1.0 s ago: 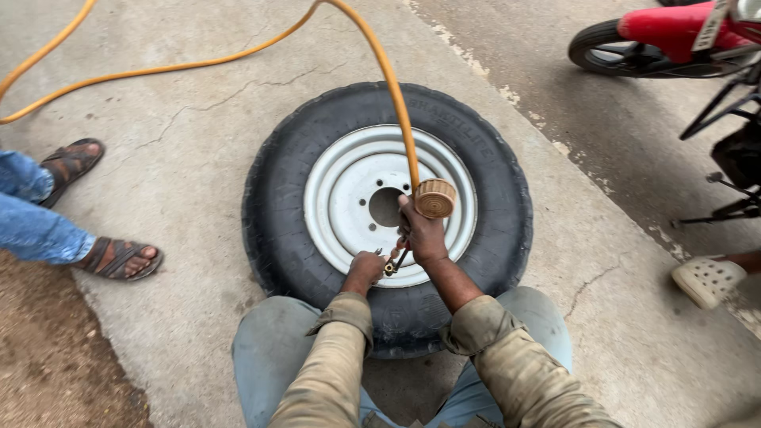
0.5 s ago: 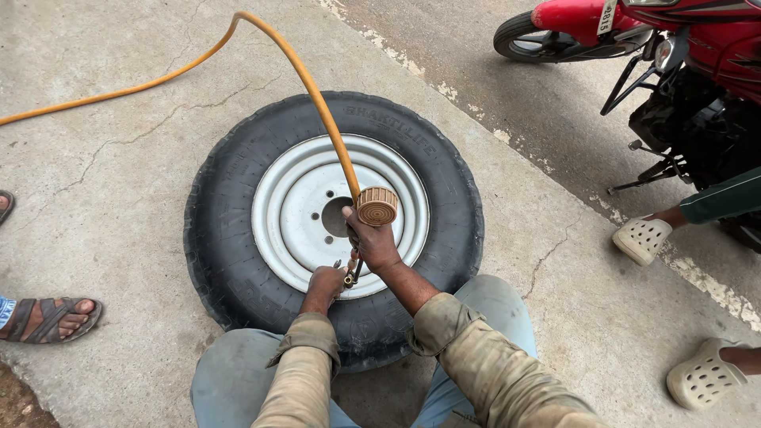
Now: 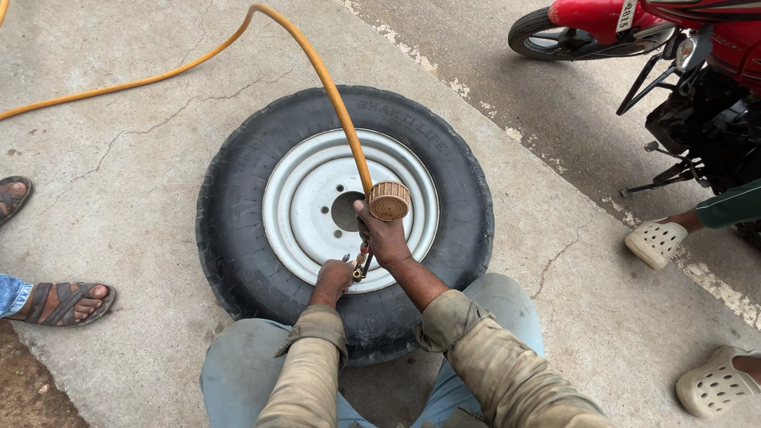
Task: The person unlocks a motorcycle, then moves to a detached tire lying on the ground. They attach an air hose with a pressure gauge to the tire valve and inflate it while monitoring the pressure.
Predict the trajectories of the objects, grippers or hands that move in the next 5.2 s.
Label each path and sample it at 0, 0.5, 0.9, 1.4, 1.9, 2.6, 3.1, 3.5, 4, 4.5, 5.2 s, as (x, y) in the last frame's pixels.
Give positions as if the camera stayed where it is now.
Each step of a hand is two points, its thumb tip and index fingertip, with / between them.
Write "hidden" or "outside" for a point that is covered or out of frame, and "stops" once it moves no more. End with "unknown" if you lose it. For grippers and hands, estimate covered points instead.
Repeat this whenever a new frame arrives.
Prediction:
tire pressure gauge: (388, 202) (391, 200) (392, 200) (393, 200) (396, 198) (448, 144) (364, 198) (329, 218) (325, 211) (326, 195) (493, 344)
orange air hose with brass chuck: (325, 77) (335, 92) (341, 98) (337, 88) (350, 104) (415, 115) (412, 157) stops
small metal wrench: (346, 258) (346, 257) (346, 257) (348, 257) (348, 255) (347, 255) (334, 255) (341, 260) (345, 257) (344, 254) (326, 256)
left hand: (355, 265)/(346, 278) (356, 261)/(349, 277) (357, 260)/(349, 277) (357, 262)/(351, 276) (356, 262)/(351, 276) (357, 253)/(352, 274) (339, 264)/(345, 269) (353, 270)/(350, 277) (356, 267)/(350, 271) (351, 266)/(348, 269) (330, 263)/(327, 265)
right hand: (355, 206)/(362, 221) (358, 203)/(366, 220) (359, 204)/(367, 222) (360, 204)/(366, 217) (360, 202)/(368, 216) (422, 160)/(419, 166) (353, 222)/(347, 217) (314, 242)/(318, 239) (312, 236)/(317, 235) (314, 222)/(318, 223) (446, 379)/(406, 377)

